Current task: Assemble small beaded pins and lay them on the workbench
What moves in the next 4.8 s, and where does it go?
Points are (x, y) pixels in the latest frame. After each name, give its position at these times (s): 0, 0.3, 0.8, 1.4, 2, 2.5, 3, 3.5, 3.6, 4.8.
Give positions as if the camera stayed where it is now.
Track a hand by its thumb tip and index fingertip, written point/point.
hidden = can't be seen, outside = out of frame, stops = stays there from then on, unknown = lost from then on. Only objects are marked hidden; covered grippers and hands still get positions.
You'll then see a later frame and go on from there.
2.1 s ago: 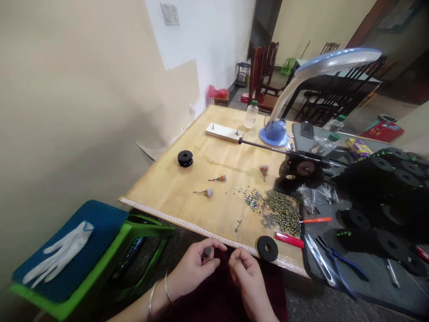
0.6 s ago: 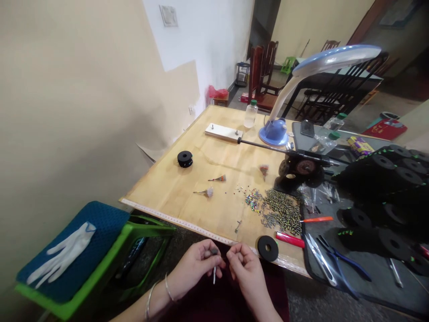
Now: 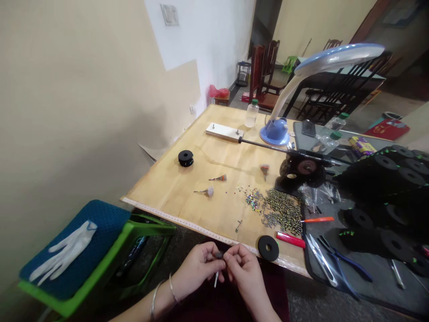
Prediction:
dark gray bead bundle with white stem: (218, 266) (217, 264) (217, 262) (213, 254) (215, 252) (217, 255) (214, 257) (209, 257) (205, 254) (180, 222)
left hand: (229, 262)/(218, 262) (231, 262)/(220, 263) (228, 254)/(222, 259) (223, 250)/(217, 256) (221, 254)/(220, 260) (222, 259)/(221, 264) (223, 258)/(222, 265) (216, 261)/(217, 266) (216, 261)/(214, 266) (195, 224)/(193, 229)
right hand: (224, 251)/(227, 260) (222, 252)/(226, 260) (226, 249)/(228, 259) (221, 252)/(225, 264) (222, 250)/(225, 262) (229, 248)/(229, 258) (226, 249)/(227, 258) (222, 261)/(219, 269) (220, 260)/(217, 268) (230, 232)/(225, 219)

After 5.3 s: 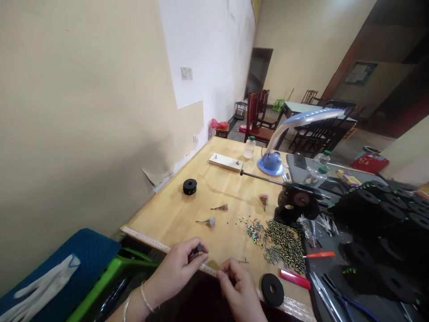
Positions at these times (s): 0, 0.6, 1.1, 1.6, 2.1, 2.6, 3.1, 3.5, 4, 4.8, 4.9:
dark gray bead bundle with white stem: (198, 250) (195, 241) (193, 241) (190, 240) stops
light gray bead bundle: (210, 222) (210, 222) (212, 221) (217, 220) (245, 273) (240, 271) (230, 283) (226, 286) (216, 285) (212, 291) (212, 291)
left hand: (206, 253)/(206, 256) (204, 236)/(206, 227) (206, 223)/(211, 223) (212, 221)/(214, 226) (254, 284)/(254, 278) (249, 283)/(249, 277) (238, 292)/(236, 293) (239, 297)/(233, 298) (230, 289)/(221, 296) (227, 292)/(219, 302) (227, 293)/(219, 302)
right hand: (217, 268)/(221, 281) (234, 266)/(230, 272) (241, 270)/(239, 277) (243, 275)/(241, 279) (256, 277)/(252, 279) (256, 273)/(252, 276) (244, 283)/(241, 291) (241, 284)/(240, 296) (231, 295)/(233, 313) (222, 301)/(226, 320) (223, 301)/(226, 320)

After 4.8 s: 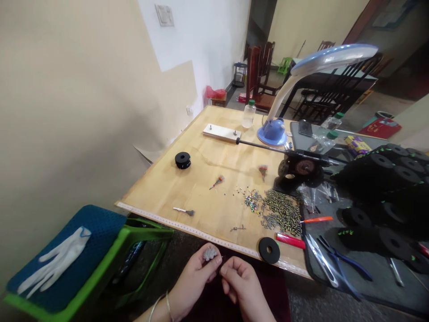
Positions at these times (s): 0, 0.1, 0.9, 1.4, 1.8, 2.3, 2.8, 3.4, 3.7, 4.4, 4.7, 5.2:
light gray bead bundle: (210, 255) (210, 255) (210, 256) (211, 258) (212, 260) (212, 262) (206, 264) (175, 237) (164, 226) (193, 221) (195, 196) (199, 195)
left hand: (224, 256)/(217, 263) (224, 256)/(217, 263) (223, 256)/(218, 262) (223, 257)/(218, 263) (223, 259)/(220, 265) (225, 262)/(220, 270) (224, 263)/(222, 271) (198, 243)/(192, 250) (183, 227)/(184, 230) (209, 224)/(207, 228) (201, 200)/(201, 201) (220, 208)/(223, 201)
right hand: (220, 263)/(224, 276) (220, 263)/(224, 277) (221, 266)/(225, 277) (223, 262)/(226, 274) (226, 257)/(228, 270) (229, 254)/(230, 264) (223, 257)/(226, 263) (223, 245)/(222, 251) (236, 228)/(235, 232) (213, 237)/(210, 229) (229, 222)/(231, 230) (246, 225)/(245, 227)

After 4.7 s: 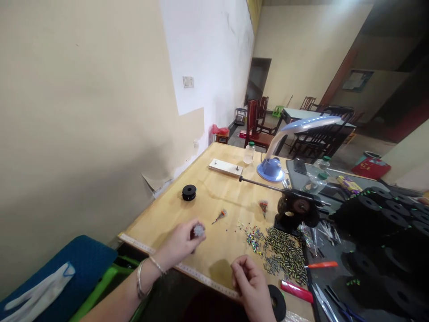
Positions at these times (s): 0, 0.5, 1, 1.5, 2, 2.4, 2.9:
silver thread snips: (328, 309) (328, 309) (328, 309) (325, 303) outside outside outside
left hand: (205, 235)/(204, 237) (224, 244)/(226, 237) (269, 293)/(257, 301) (264, 307)/(258, 321) (263, 311)/outside (265, 318)/outside (265, 318)/outside
right hand: (231, 261)/(233, 272) (248, 266)/(247, 269) (281, 285)/(275, 289) outside outside outside outside

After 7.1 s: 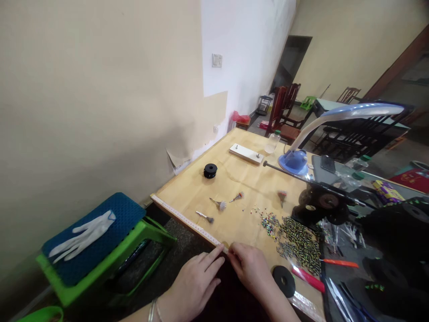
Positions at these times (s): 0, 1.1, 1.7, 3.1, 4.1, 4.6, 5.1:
left hand: (214, 277)/(227, 261) (217, 281)/(226, 254) (217, 279)/(226, 253) (264, 272)/(260, 280) (267, 272)/(261, 279) (266, 270)/(260, 277) (255, 261)/(251, 268)
right hand: (231, 252)/(230, 259) (257, 262)/(260, 271) (266, 273)/(263, 280) (274, 280)/(267, 283) (271, 278)/(266, 286) (270, 277)/(262, 279) (282, 270)/(280, 282)

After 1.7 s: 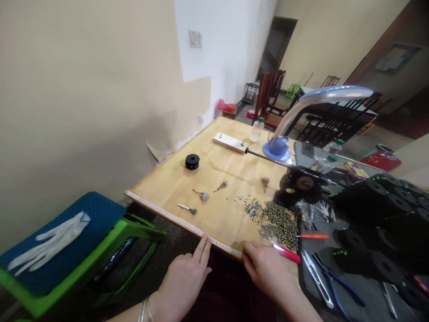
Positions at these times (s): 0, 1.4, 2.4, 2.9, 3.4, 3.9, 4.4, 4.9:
left hand: (202, 266)/(210, 241) (243, 255)/(240, 262) (246, 254)/(240, 261) (245, 252)/(240, 259) (236, 245)/(232, 252) (255, 262)/(252, 262) (252, 259)/(245, 264) (250, 256)/(243, 263)
right hand: (248, 254)/(245, 261) (254, 260)/(247, 264) (252, 258)/(247, 266) (251, 258)/(243, 260) (260, 250)/(259, 260) (256, 253)/(252, 261) (258, 260)/(254, 265) (268, 257)/(268, 268)

